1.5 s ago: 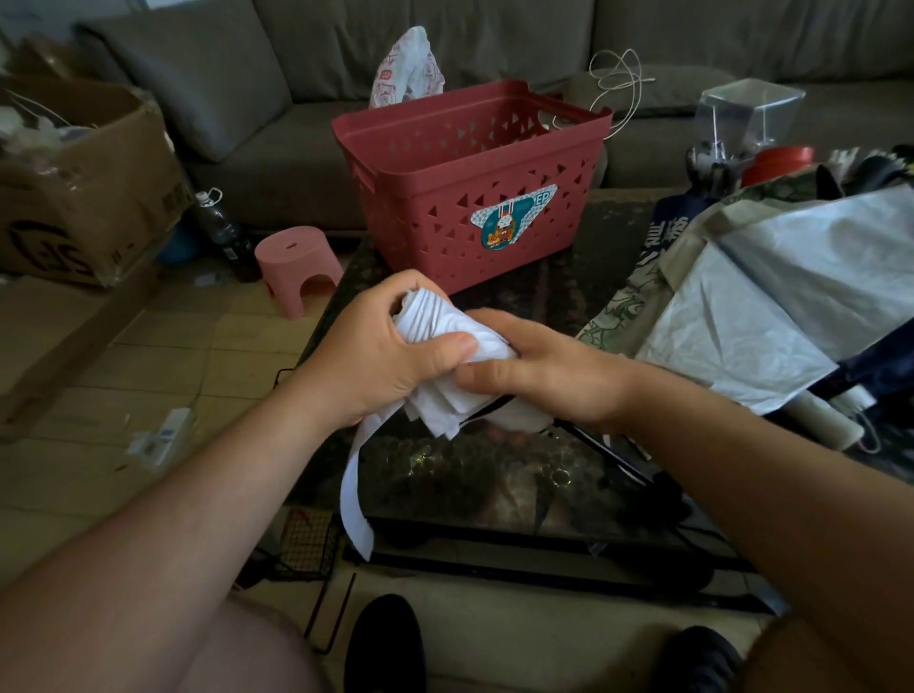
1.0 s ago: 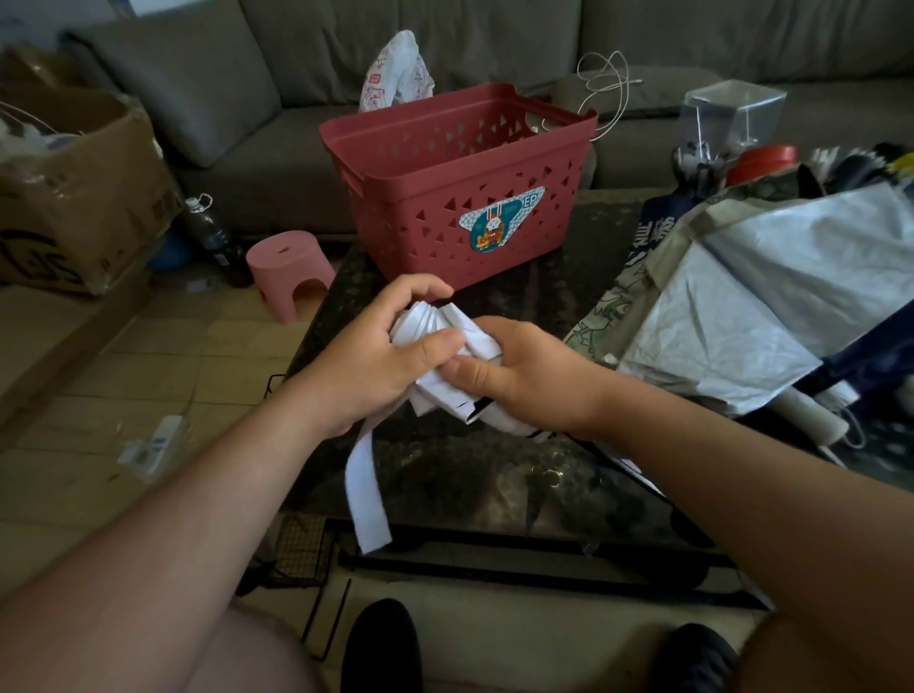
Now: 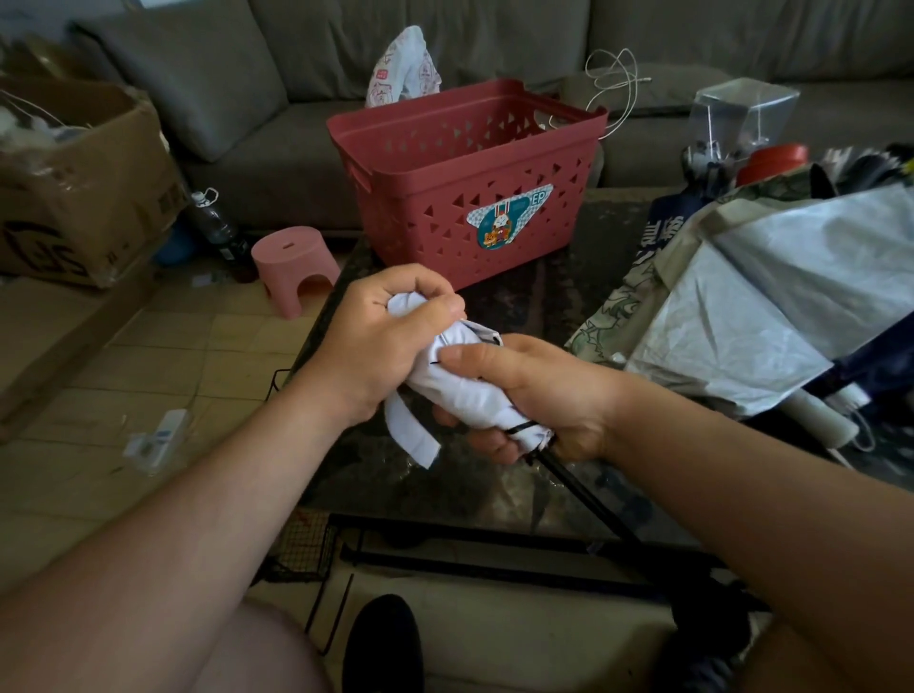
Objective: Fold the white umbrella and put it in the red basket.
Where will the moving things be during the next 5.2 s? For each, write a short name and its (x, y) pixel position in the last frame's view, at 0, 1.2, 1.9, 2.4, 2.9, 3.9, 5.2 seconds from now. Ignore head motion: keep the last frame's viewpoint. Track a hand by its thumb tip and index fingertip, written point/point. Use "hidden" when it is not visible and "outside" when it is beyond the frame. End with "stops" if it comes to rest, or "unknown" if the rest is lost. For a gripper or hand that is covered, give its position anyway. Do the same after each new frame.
white folding umbrella: (464, 383) (523, 286) (552, 263) (496, 346) (464, 451) (487, 411) (476, 348)
left hand: (456, 304)/(458, 313) (440, 299)/(449, 320) (432, 407)/(447, 400) (446, 386)/(461, 364) (431, 405)/(454, 402) (458, 355)/(465, 354) (480, 283)/(495, 309)
right hand: (435, 360)/(442, 398) (518, 271)/(521, 313) (540, 265)/(558, 282) (494, 318)/(503, 395) (455, 428)/(429, 406) (488, 386)/(481, 382) (475, 330)/(476, 307)

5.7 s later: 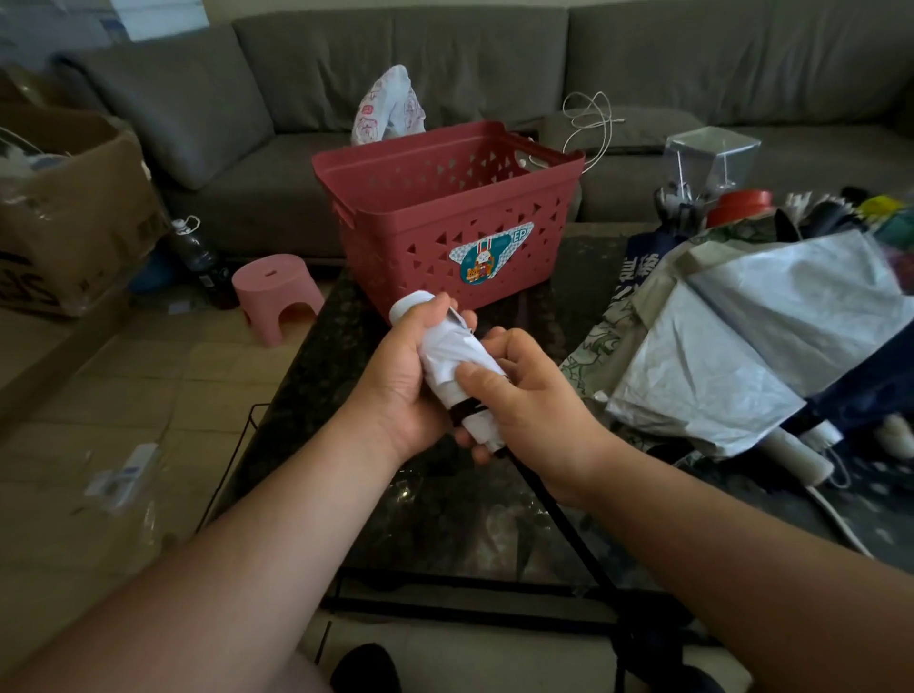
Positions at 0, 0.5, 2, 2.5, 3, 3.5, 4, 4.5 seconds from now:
white folding umbrella: (454, 366) (436, 345) (434, 337) (463, 328) (475, 313) (485, 328) (452, 328) (446, 146)
left hand: (452, 302)/(467, 327) (425, 283)/(453, 299) (422, 286)/(430, 301) (437, 270)/(471, 262) (457, 280)/(468, 278) (479, 281)/(481, 266) (412, 244)/(426, 245) (398, 154)/(409, 121)
right hand: (459, 364)/(470, 366) (446, 347)/(443, 355) (479, 327)/(443, 357) (484, 296)/(438, 332) (460, 350)/(491, 312) (505, 289)/(472, 349) (470, 319)/(456, 341) (489, 152)/(493, 118)

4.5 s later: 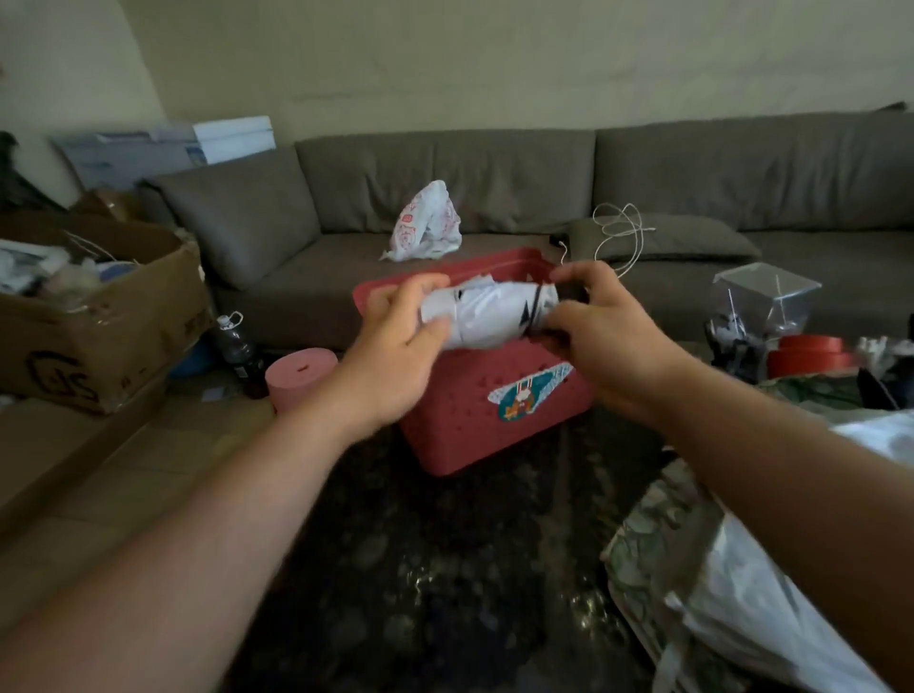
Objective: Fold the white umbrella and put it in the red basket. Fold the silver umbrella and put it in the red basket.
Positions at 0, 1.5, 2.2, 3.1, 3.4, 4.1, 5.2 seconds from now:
silver folding umbrella: (850, 547) (850, 547) (870, 543) (508, 518) (541, 558) (546, 581) (553, 573)
left hand: (443, 321)/(455, 287) (821, 572)/(799, 521) (742, 678)/(752, 607) (407, 408)/(443, 440) (459, 537)/(466, 511) (502, 615)/(535, 546) (540, 554)/(516, 449)
right hand: (538, 319)/(542, 285) outside (852, 585)/(889, 564) (609, 493)/(596, 491) (644, 511)/(637, 467) outside/(556, 595) (620, 495)/(628, 505)

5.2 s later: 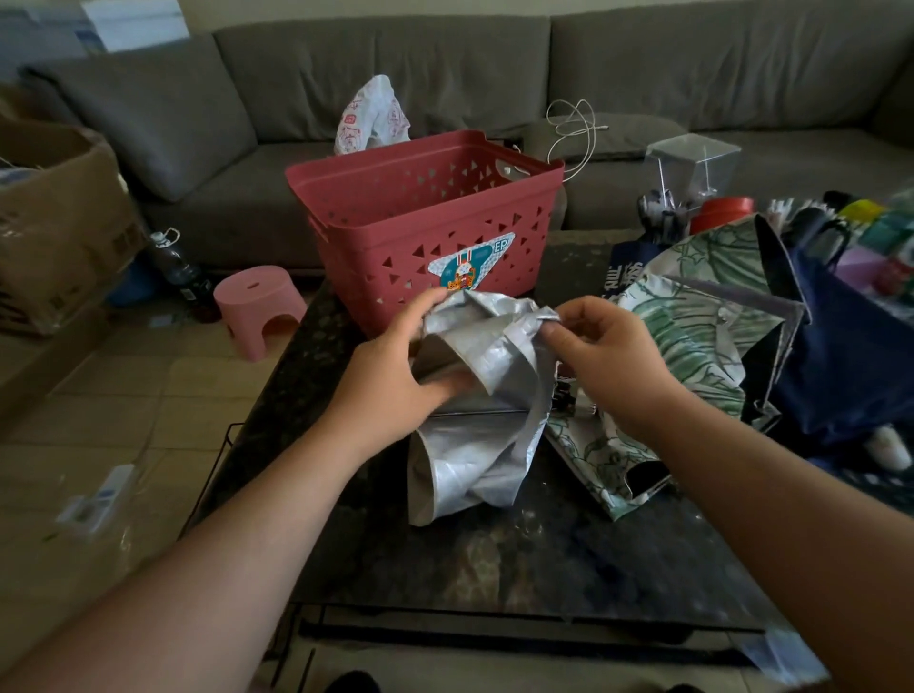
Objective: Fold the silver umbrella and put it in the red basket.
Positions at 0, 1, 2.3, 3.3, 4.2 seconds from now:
silver folding umbrella: (483, 397) (472, 405) (493, 362) (472, 422) (467, 357)
left hand: (469, 379)/(445, 289) (447, 381)/(443, 372) (453, 385)/(467, 471) (394, 252)/(389, 295) (369, 318)/(431, 334)
right hand: (539, 325)/(545, 331) (500, 417)/(520, 374) (560, 326)/(550, 392) (513, 383)/(549, 419) (523, 338)/(559, 399)

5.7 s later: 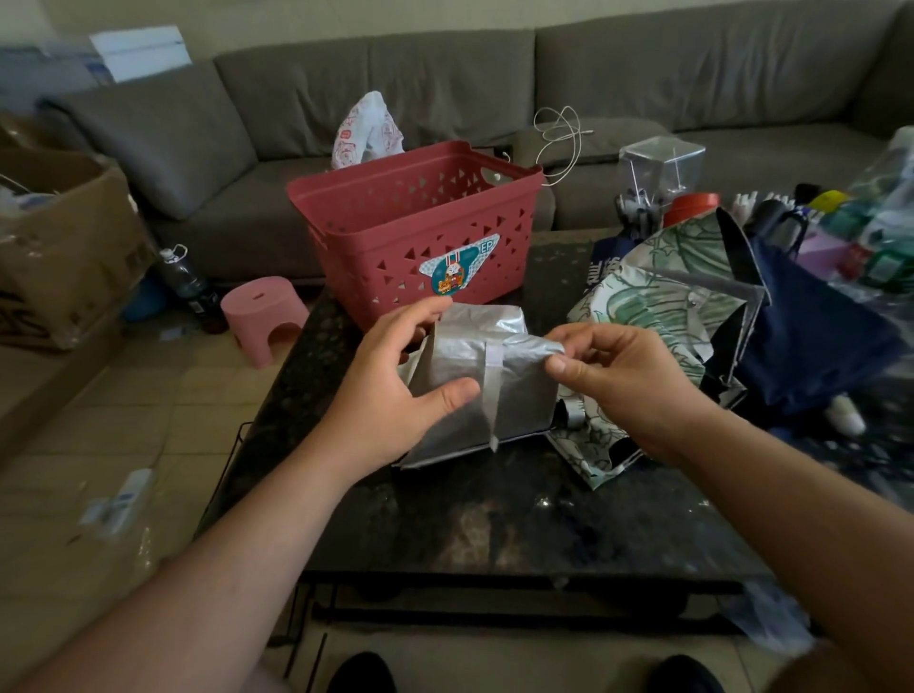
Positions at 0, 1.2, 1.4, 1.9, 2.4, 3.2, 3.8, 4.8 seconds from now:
silver folding umbrella: (478, 393) (484, 380) (474, 390) (475, 442) (475, 438) (480, 451) (479, 451) (483, 442)
left hand: (472, 383)/(451, 307) (496, 447)/(498, 392) (493, 469)/(494, 451) (507, 607)/(510, 571) (521, 530)/(471, 542) (489, 563)/(493, 547) (512, 619)/(497, 584) (461, 472)/(466, 466)
right hand: (545, 369)/(559, 373) (519, 347)/(521, 373) (591, 323)/(555, 375) (560, 490)/(570, 503) (542, 519)/(570, 534) (569, 565)/(561, 546) (568, 546)/(582, 530) (538, 466)/(533, 474)

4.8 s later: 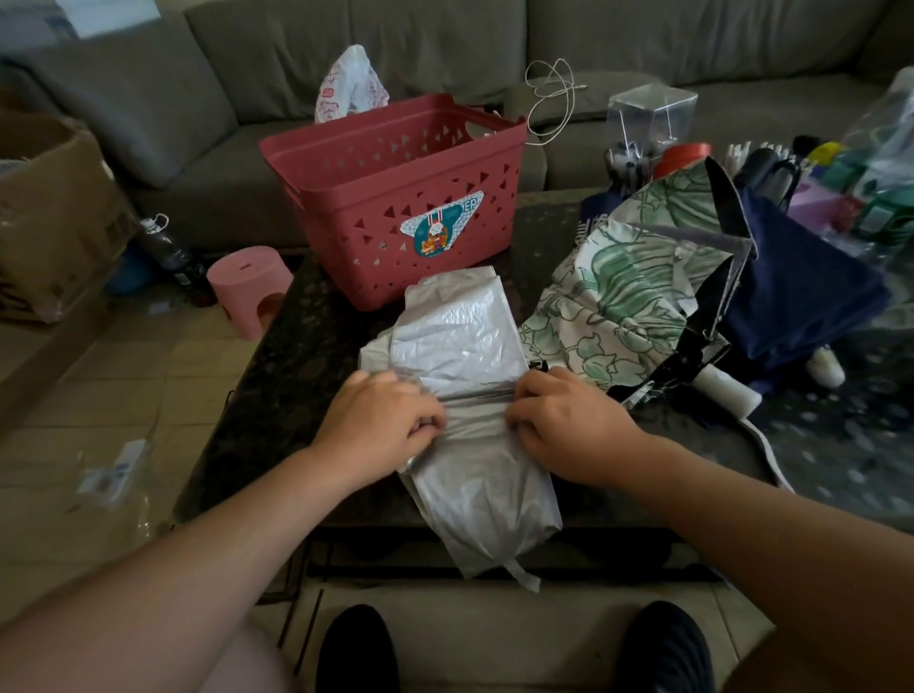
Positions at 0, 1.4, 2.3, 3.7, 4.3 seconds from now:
silver folding umbrella: (464, 400) (448, 372) (448, 378) stops
left hand: (442, 430)/(447, 425) (425, 289)/(419, 269) (398, 334)/(419, 314) (413, 314)/(419, 289) (437, 367)/(432, 318)
right hand: (518, 422)/(515, 431) (497, 293)/(505, 286) (531, 292)/(520, 299) (491, 326)/(513, 300) (506, 323)/(508, 314)

